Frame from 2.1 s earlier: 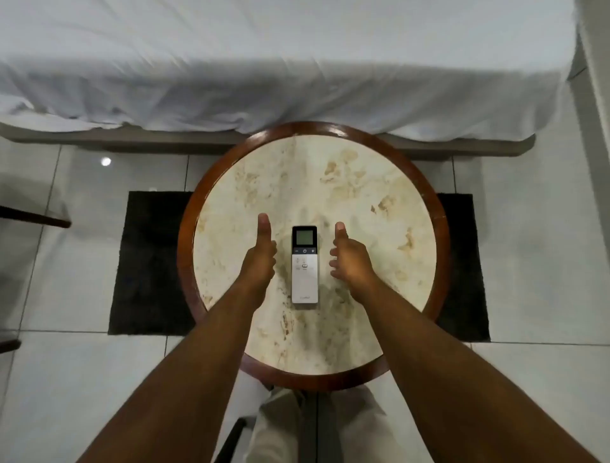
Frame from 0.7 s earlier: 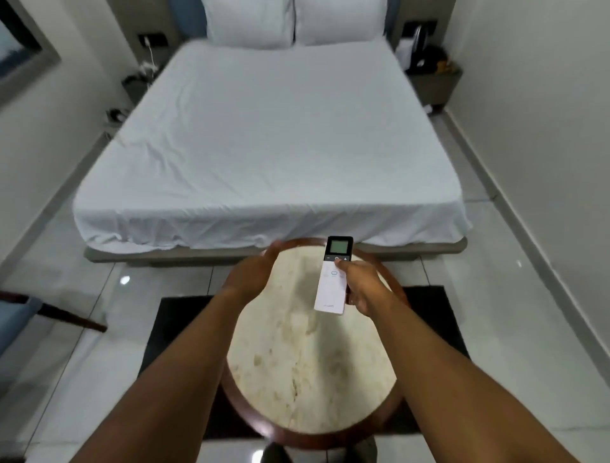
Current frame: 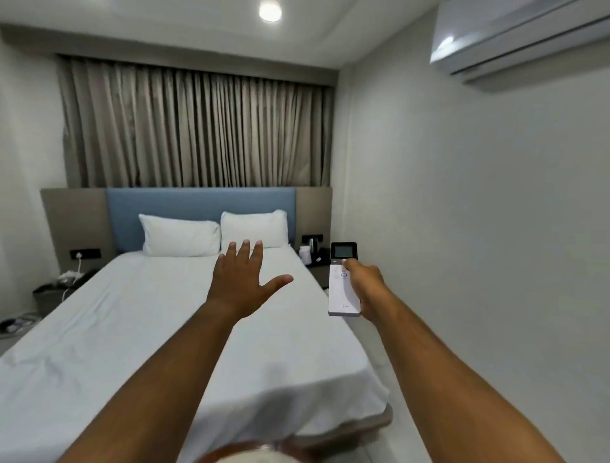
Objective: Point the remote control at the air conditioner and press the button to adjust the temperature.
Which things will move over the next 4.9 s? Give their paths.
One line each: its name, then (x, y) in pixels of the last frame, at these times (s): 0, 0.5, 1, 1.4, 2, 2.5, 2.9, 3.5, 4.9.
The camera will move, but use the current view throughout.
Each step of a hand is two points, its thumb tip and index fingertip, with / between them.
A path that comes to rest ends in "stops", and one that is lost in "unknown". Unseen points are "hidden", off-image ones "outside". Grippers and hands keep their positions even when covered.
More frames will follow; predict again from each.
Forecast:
white and black air conditioner remote: (344, 277) (453, 174) (584, 92) outside outside outside (603, 97) (591, 99) (579, 102)
left hand: (290, 271)/(259, 237) (372, 167)/(336, 114) (455, 98)/(413, 38) (486, 92)/(440, 31) (502, 90)/(453, 26) (497, 94)/(443, 35) (485, 97)/(433, 39) (473, 104)/(421, 47) (468, 98)/(420, 37)
right hand: (345, 262)/(343, 270) (457, 157)/(452, 167) (595, 62)/(585, 83) outside outside outside outside/(600, 85) (593, 68)/(585, 90) (579, 90)/(558, 99)

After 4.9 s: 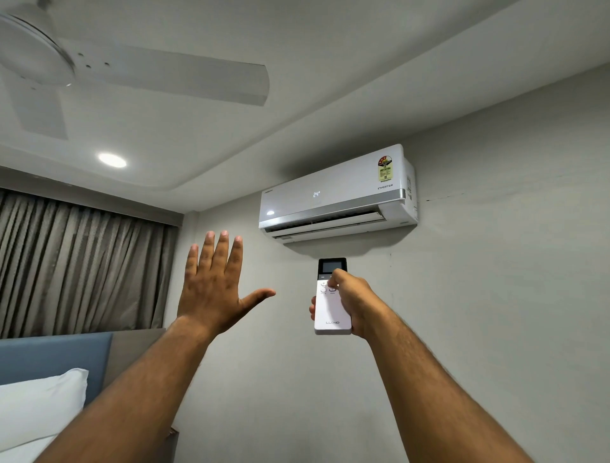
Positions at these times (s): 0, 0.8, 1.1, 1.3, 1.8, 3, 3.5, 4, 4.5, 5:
right hand: (330, 289)/(323, 292) (337, 282)/(331, 282) (335, 281)/(330, 280) (335, 282)/(331, 281) (336, 283)/(330, 281) (338, 285)/(333, 282) (338, 285)/(333, 281) (336, 281)/(331, 279) (331, 284)/(325, 281) (327, 288)/(322, 284)

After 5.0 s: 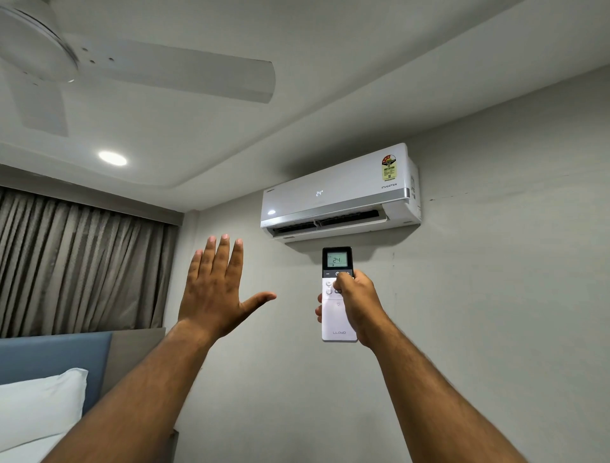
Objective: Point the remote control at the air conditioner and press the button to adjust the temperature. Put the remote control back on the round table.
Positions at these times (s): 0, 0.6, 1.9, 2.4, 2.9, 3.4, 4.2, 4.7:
white and black air conditioner remote: (338, 293) (341, 293) (337, 296) (271, 313) (79, 398) outside hidden hidden
left hand: (270, 292)/(234, 241) (271, 293)/(235, 242) (268, 295)/(232, 243) (206, 284)/(199, 290) (40, 405)/(53, 410) outside unknown
right hand: (338, 287)/(332, 283) (339, 285)/(334, 282) (344, 288)/(332, 288) (283, 303)/(273, 306) (89, 383)/(67, 391) outside unknown

